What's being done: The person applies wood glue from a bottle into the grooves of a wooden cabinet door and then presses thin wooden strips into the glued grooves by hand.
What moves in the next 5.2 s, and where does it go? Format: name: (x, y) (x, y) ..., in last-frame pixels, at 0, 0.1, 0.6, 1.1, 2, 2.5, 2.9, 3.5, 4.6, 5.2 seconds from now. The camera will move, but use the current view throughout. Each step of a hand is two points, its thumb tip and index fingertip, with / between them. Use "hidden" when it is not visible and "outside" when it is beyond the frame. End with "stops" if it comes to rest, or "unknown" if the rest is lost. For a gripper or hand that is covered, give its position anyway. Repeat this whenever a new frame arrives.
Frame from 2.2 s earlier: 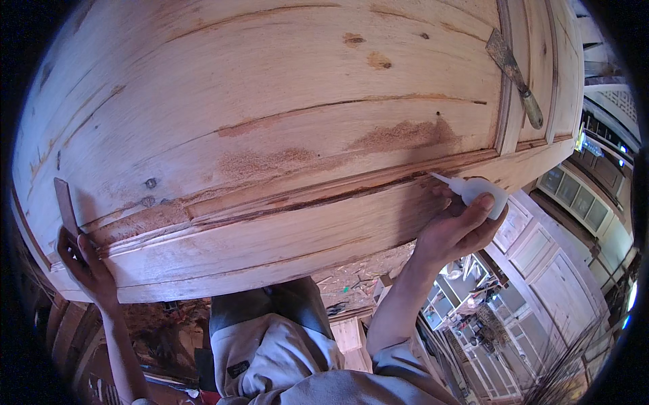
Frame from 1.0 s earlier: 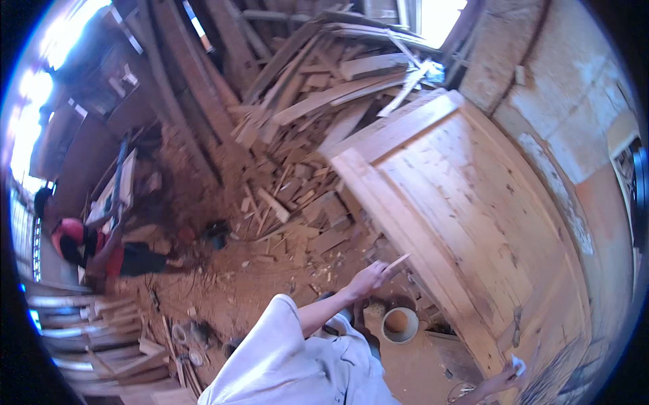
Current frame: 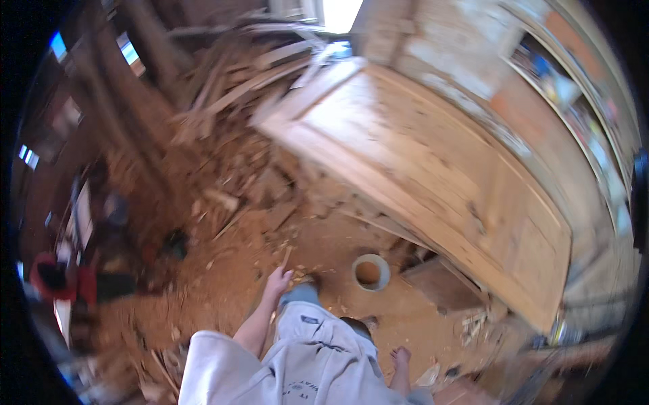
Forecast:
thin wooden strip: (285, 260) (293, 270) (437, 332) (488, 305) hidden hidden hidden (476, 333) (460, 347) (462, 347)
white glue bottle: hidden hidden hidden hidden hidden hidden (547, 150) (494, 272) (502, 266) (495, 265)
small white bottle cap: hidden hidden hidden hidden hidden hidden (549, 144) (494, 269) (501, 264) hidden
left hand: (290, 273)/(287, 270) (298, 281)/(295, 275) (441, 339)/(440, 334) (488, 311)/(482, 309) (556, 107)/(555, 104) (554, 102)/(554, 95) (546, 142)/(545, 146) (498, 268)/(496, 272) (506, 264)/(502, 269) (499, 262)/(494, 270)
right hand: (402, 343)/(397, 346) (406, 361)/(402, 362) (403, 374)/(400, 373) (474, 323)/(469, 320) (488, 321)/(484, 326) (470, 335)/(464, 342) (456, 348)/(451, 352) (471, 335)/(464, 340) (453, 348)/(447, 352) (456, 346)/(450, 352)

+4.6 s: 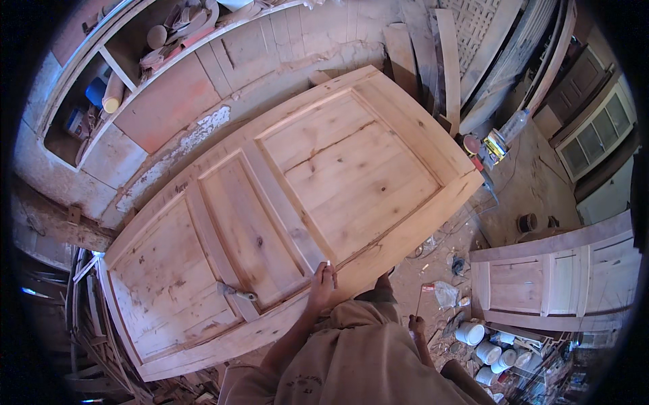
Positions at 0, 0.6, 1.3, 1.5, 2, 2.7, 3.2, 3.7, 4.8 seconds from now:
thin wooden strip: (419, 304) (418, 305) (417, 306) (429, 297) (411, 255) (366, 271) (364, 245) (347, 239) (339, 273)
white glue bottle: (328, 271) (322, 274) (334, 250) (337, 243) (325, 250) (328, 261) (314, 264) (302, 265) (281, 281)
left hand: (328, 265)/(334, 271) (323, 266)/(329, 278) (338, 252)/(331, 247) (344, 239)/(330, 234) (331, 247)/(330, 248) (335, 262)/(331, 259) (323, 266)/(320, 263) (308, 267)/(308, 266) (290, 283)/(290, 280)
right hand: (411, 315)/(411, 323) (411, 315)/(413, 322) (412, 311)/(413, 321) (422, 305)/(422, 312) (410, 278)/(410, 280) (374, 286)/(377, 286) (379, 269)/(385, 274) (367, 259)/(375, 261) (349, 274)/(357, 271)

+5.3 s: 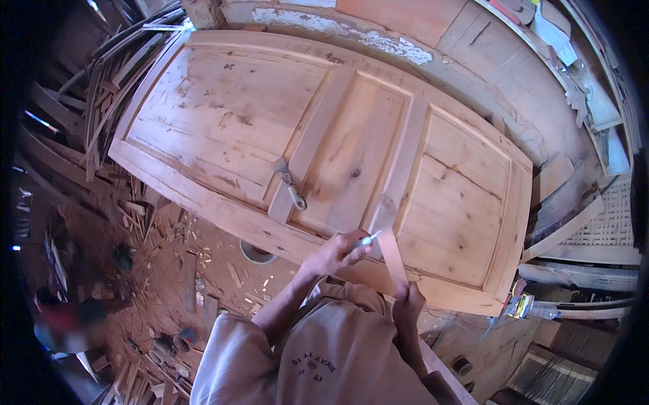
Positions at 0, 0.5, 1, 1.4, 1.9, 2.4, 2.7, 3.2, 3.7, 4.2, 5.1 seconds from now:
thin wooden strip: (392, 260) (396, 255) (405, 253) (385, 257) (403, 237) (428, 239) (416, 264) (407, 267) (404, 247) (427, 237) (422, 242)
white glue bottle: (364, 241) (360, 241) (358, 240) (361, 241) (356, 236) (361, 231) (364, 228) (368, 226) (369, 232) (378, 238) (333, 228)
left hand: (370, 250)/(369, 244) (365, 250)/(364, 242) (365, 246)/(365, 238) (369, 249)/(366, 240) (367, 244)/(363, 235) (375, 237)/(369, 230) (375, 236)/(370, 228) (382, 236)/(375, 227) (382, 241)/(376, 233) (387, 249)/(385, 238) (343, 232)/(341, 233)
right hand: (403, 284)/(403, 289) (404, 287)/(401, 290) (408, 282)/(404, 289) (397, 283)/(398, 289) (416, 269)/(415, 277) (434, 267)/(433, 274) (429, 268)/(431, 273) (446, 268)/(446, 270) (429, 282)/(430, 284) (434, 273)/(434, 279) (430, 260)/(429, 267)

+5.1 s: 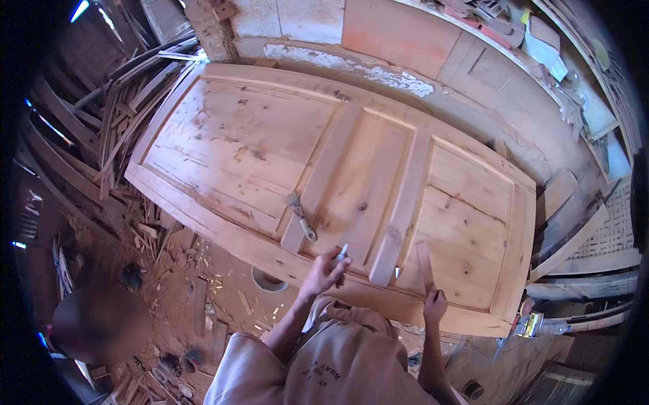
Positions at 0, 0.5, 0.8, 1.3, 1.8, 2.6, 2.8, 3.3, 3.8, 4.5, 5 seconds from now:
metal putty knife: (301, 216) (301, 208) (302, 209) (298, 209) (420, 273) (384, 321) (382, 318) (377, 319) (375, 319) (376, 319) (422, 326)
white glue bottle: (340, 258) (306, 263) (308, 275) (310, 308) (343, 304) (364, 316) (368, 318) (364, 321) (364, 324) (364, 325) (338, 336)
left hand: (349, 262)/(347, 263) (308, 258)/(316, 257) (307, 273)/(313, 271) (299, 306)/(314, 308) (340, 295)/(351, 304) (371, 314)/(366, 316) (374, 314)/(371, 316) (370, 316)/(368, 318) (366, 319)/(367, 322) (370, 324)/(371, 319) (339, 337)/(344, 332)
right hand: (434, 286)/(433, 294) (312, 237)/(318, 220) (298, 236)/(297, 215) (302, 224)/(309, 214) (417, 286)/(414, 286) (381, 337)/(386, 320) (378, 334)/(384, 317) (373, 333)/(377, 318) (372, 334)/(376, 319) (373, 327)/(380, 314) (417, 331)/(427, 320)

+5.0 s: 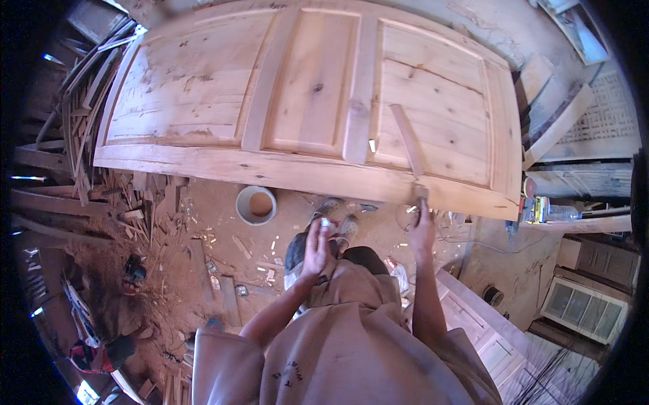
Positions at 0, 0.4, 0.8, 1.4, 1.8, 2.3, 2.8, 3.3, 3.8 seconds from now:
metal putty knife: (420, 205) (417, 242) (403, 210) (371, 181) (363, 188) (363, 188) hidden hidden hidden
white glue bottle: (324, 229) (292, 267) (284, 267) (186, 264) (179, 216) (213, 156) (221, 132) (212, 138) (215, 139)
left hand: (326, 229)/(331, 224) (284, 266)/(290, 258) (273, 268)/(282, 260) (184, 264)/(188, 256) (181, 215)/(182, 204) (205, 177)/(206, 168) (228, 279)/(234, 279) (227, 239)/(228, 243) (231, 261)/(230, 264)
right hand: (417, 215)/(424, 199) (416, 251)/(417, 238) (400, 223)/(408, 207) (370, 190)/(377, 171) (222, 212)/(229, 188) (210, 153)/(216, 154) (218, 132)/(224, 131) (210, 142)/(212, 137) (213, 142)/(217, 138)

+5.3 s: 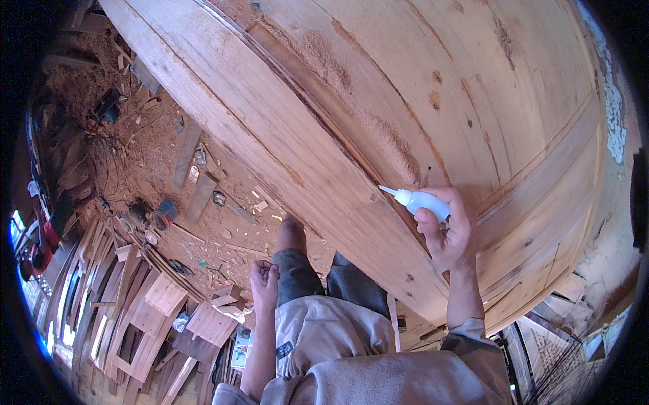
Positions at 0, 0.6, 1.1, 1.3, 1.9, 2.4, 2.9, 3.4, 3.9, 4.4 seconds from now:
white glue bottle: (422, 205) (424, 209) (427, 211) (428, 213) (427, 214) (430, 218) (431, 221) (440, 223) (487, 242) (485, 261)
right hand: (419, 210)/(424, 195) (419, 213)/(425, 199) (421, 217)/(427, 201) (426, 218)/(429, 204) (425, 218)/(429, 204) (426, 222)/(432, 209) (427, 223)/(431, 211) (442, 227)/(442, 215) (490, 255)/(492, 225) (483, 270)/(491, 257)

